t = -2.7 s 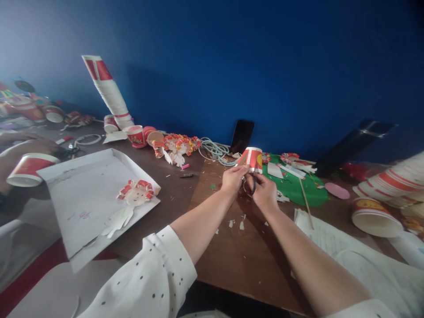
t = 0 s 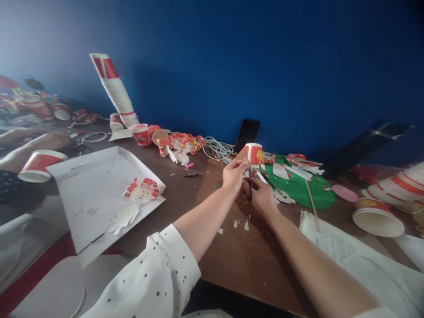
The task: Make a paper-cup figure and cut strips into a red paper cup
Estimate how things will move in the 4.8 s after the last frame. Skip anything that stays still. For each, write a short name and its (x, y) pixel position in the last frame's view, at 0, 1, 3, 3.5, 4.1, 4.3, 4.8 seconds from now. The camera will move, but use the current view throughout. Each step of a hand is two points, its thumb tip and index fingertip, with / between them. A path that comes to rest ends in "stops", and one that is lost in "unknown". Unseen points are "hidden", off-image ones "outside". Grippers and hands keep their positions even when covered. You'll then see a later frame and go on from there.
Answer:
red paper cup with yellow emblem, cut into strips: (252, 155) (252, 156) (258, 161) (258, 160) (249, 155) (246, 155) (244, 152)
left hand: (250, 160)/(248, 163) (248, 160)/(248, 163) (254, 166)/(254, 169) (252, 164)/(251, 168) (244, 161)/(244, 160) (241, 162)/(241, 159) (242, 160)/(239, 157)
right hand: (241, 184)/(240, 180) (244, 182)/(241, 184) (249, 177)/(247, 180) (246, 179)/(245, 178) (241, 184)/(246, 181) (242, 185)/(246, 182) (244, 185)/(250, 178)

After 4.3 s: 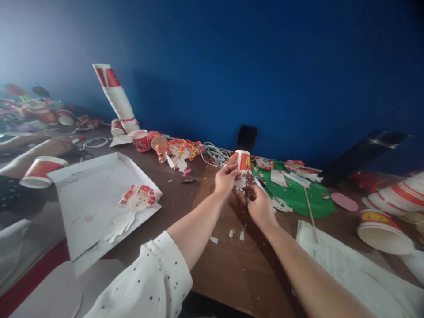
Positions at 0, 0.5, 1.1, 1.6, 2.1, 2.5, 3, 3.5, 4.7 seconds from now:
red paper cup with yellow emblem, cut into strips: (242, 163) (240, 159) (242, 159) (251, 160) (254, 165) (258, 167) (265, 167) (258, 168) (241, 156)
black-handled scissors: (246, 193) (247, 193) (264, 187) (269, 183) (278, 185) (277, 181) (277, 180) (270, 181) (270, 180)
left hand: (238, 169)/(238, 166) (239, 167)/(236, 164) (240, 170)/(243, 166) (246, 174)/(252, 169) (246, 178)/(253, 175) (249, 182)/(252, 180) (248, 173)/(250, 177) (252, 174)/(246, 181) (233, 166)/(235, 167)
right hand: (238, 193)/(242, 190) (240, 193)/(246, 186) (255, 183)/(257, 181) (260, 179)/(262, 176) (270, 176)/(277, 173) (265, 177)/(270, 175) (264, 176)/(272, 176) (258, 177)/(265, 176) (267, 183)/(270, 175)

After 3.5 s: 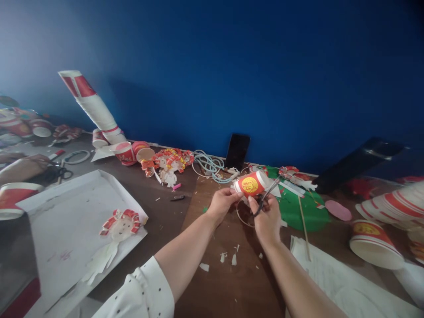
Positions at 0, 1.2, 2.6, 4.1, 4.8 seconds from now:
red paper cup with yellow emblem, cut into strips: (250, 185) (232, 170) (236, 173) (252, 182) (248, 183)
black-handled scissors: (262, 199) (263, 195) (252, 203) hidden hidden
left hand: (244, 192)/(238, 198) (224, 181)/(226, 182) (226, 186)/(225, 183) (239, 187)/(242, 194) (241, 192)/(241, 194)
right hand: (250, 195)/(257, 192) (260, 199)/(263, 188) (253, 199)/(254, 198) (251, 199)/(248, 203) (248, 198)/(247, 202)

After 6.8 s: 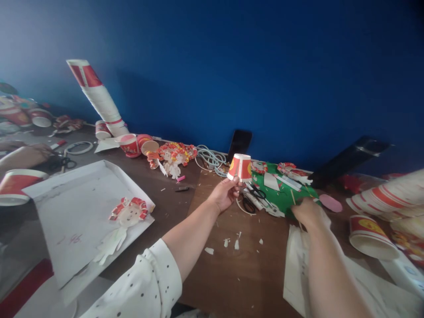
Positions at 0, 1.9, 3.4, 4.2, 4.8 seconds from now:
red paper cup with yellow emblem, cut into strips: (240, 168) (255, 224) (230, 198) (233, 201) (223, 203)
left hand: (240, 178)/(238, 181) (246, 228)/(248, 213) (226, 203)/(223, 193) (225, 210)/(221, 196) (197, 218)/(197, 208)
right hand: (292, 205)/(296, 202) (263, 199)/(252, 196) (240, 198)/(235, 200) (245, 200)/(242, 195) (238, 209)/(240, 198)

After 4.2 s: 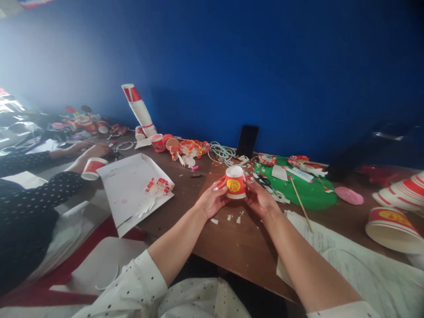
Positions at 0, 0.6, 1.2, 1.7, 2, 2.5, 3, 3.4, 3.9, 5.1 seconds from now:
left hand: (228, 188)/(226, 179) (205, 193)/(205, 186) (235, 178)/(239, 171) (236, 179)/(240, 172) (235, 178)/(240, 172) (231, 176)/(237, 171) (230, 175)/(234, 172) (233, 178)/(237, 176) (234, 180)/(239, 176) (234, 182)/(239, 180)
right hand: (246, 181)/(245, 178) (240, 190)/(243, 182) (246, 185)/(249, 178) (236, 192)/(235, 188) (235, 186)/(234, 190) (229, 191)/(225, 187) (236, 186)/(235, 175) (240, 183)/(236, 178) (232, 188)/(231, 186) (228, 199)/(232, 201)

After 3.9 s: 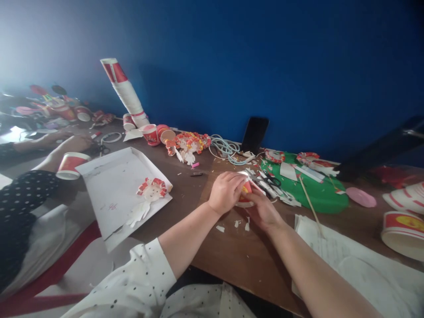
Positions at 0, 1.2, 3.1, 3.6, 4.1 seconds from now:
red paper cup with yellow emblem, cut into strips: (243, 191) (244, 195) (252, 196) (243, 193) (242, 194)
left hand: (245, 183)/(250, 178) (245, 185)/(250, 184) (252, 196)/(261, 189) (245, 193)/(249, 190) (241, 201)/(240, 202)
right hand: (242, 192)/(240, 189) (237, 204)/(240, 207) (237, 200)/(235, 197) unknown

